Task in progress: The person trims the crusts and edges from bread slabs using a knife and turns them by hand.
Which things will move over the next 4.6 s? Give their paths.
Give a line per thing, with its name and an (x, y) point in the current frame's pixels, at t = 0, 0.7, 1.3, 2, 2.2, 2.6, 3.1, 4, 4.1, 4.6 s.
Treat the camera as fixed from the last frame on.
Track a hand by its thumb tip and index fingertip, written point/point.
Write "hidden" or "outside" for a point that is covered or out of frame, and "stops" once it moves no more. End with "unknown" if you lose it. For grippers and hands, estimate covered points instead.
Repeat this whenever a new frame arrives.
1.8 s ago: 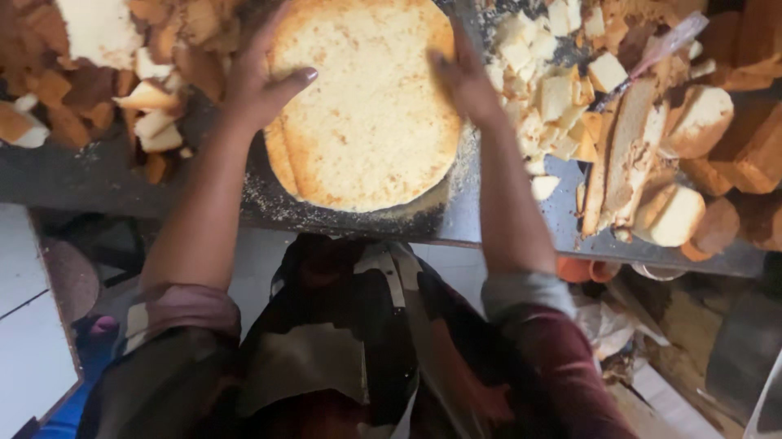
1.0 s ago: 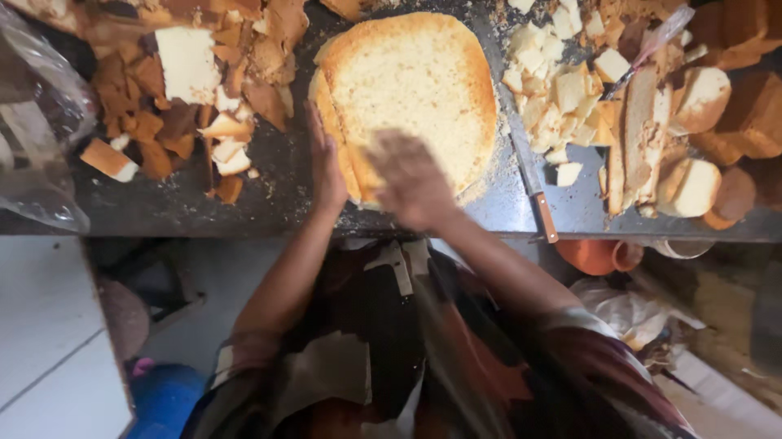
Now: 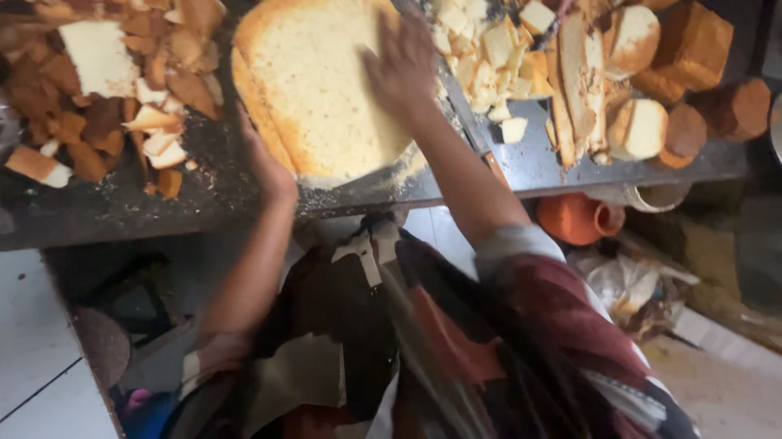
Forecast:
large round bread slab: (328, 85) (338, 88) (321, 98) (324, 76) (318, 73) (325, 75) stops
left hand: (247, 134)/(243, 103) (249, 132)/(236, 104) (218, 107)/(214, 77) (215, 133)/(216, 96) (225, 130)/(218, 96) (217, 135)/(214, 101) (222, 138)/(216, 108) (229, 136)/(232, 104) (223, 138)/(234, 105) (219, 132)/(229, 100)
right hand: (357, 54)/(377, 11) (264, 69)/(262, 22) (314, 18)/outside (246, 136)/(228, 90) (322, 96)/(326, 45) (321, 140)/(309, 88) (258, 127)/(232, 80) (284, 2)/outside (238, 107)/(222, 50) (241, 124)/(230, 70)

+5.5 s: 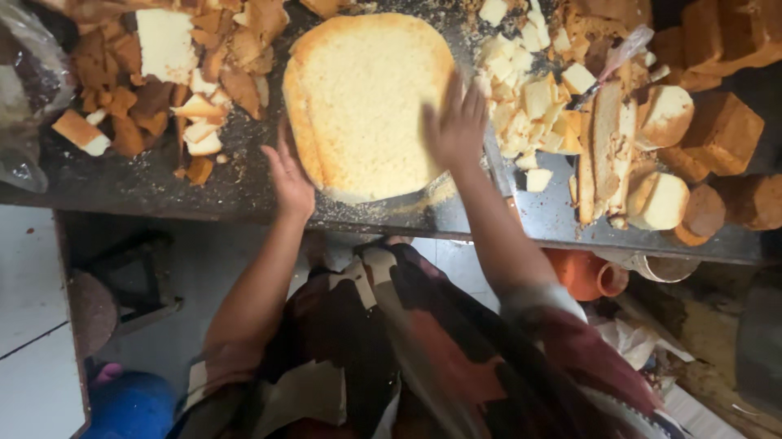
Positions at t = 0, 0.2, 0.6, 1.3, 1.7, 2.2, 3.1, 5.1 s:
large round bread slab: (370, 107) (370, 107) (362, 109) (354, 109) (362, 109) (367, 107) (365, 125) (365, 103)
long knife with wooden handle: (499, 166) (499, 166) (506, 154) (488, 161) (454, 186) (456, 204) (518, 100) (518, 100)
left hand: (262, 151)/(287, 119) (300, 121)/(281, 94) (479, 154)/(464, 104) (478, 134)/(463, 89) (476, 141)/(472, 100) (481, 145)/(477, 103) (360, 189)/(315, 194) unknown
right hand: (418, 105)/(453, 69) (440, 179)/(475, 145) (492, 197)/(517, 173) (496, 202)/(508, 179) (470, 247)/(476, 223) (470, 280)/(474, 255) (424, 35)/(404, 27) (491, 139)/(495, 108)

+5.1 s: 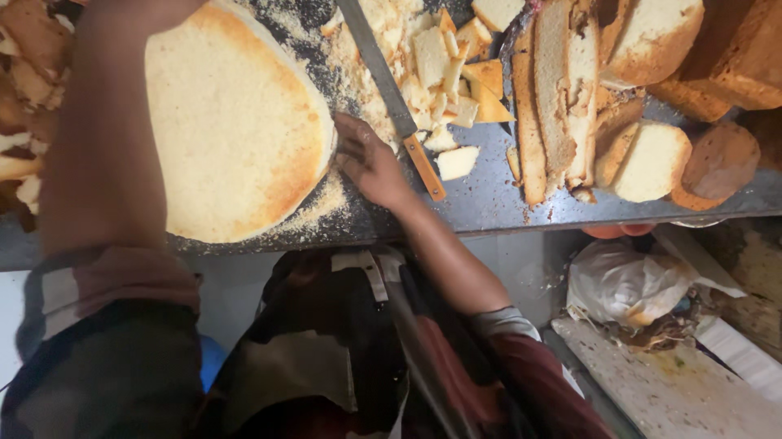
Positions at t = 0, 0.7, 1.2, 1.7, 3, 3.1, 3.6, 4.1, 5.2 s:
large round bread slab: (214, 124) (211, 125) (186, 117) (151, 140) (159, 146) (167, 141) (210, 135) (203, 164) (175, 140)
long knife with wooden handle: (390, 93) (390, 93) (390, 93) (363, 101) (321, 208) (324, 184) (334, 200) (340, 197) (222, 134)
right hand: (342, 159)/(339, 117) (330, 150)/(337, 95) (328, 67)/(309, 42) (374, 157)/(366, 119) (341, 270)/(341, 252) (344, 245)/(344, 226) (349, 254)/(353, 232) (355, 252)/(362, 228) (288, 120)/(282, 84)

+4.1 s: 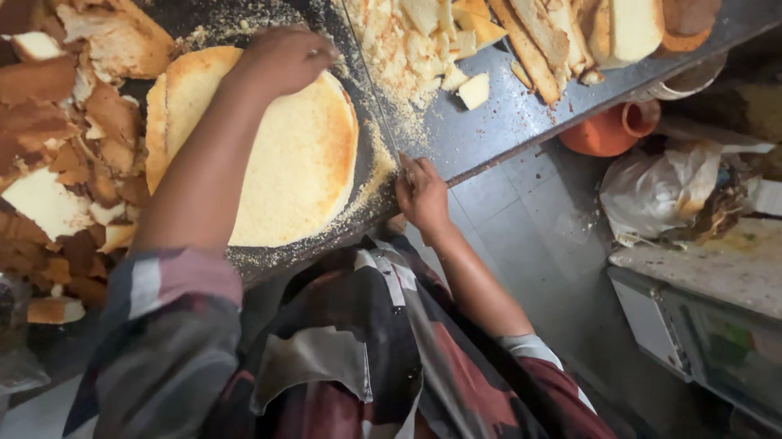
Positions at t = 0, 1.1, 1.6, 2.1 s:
large round bread slab: (252, 146) (223, 138) (224, 144) (208, 137)
long knife with wooden handle: (378, 110) (275, 64) stops
left hand: (331, 52)/(325, 48) (117, 86)/(125, 69) (134, 76)/(147, 52) (120, 190)/(105, 162)
right hand: (403, 182)/(401, 156) (309, 80)/(293, 61) (300, 81)/(292, 69) (296, 57)/(271, 56)

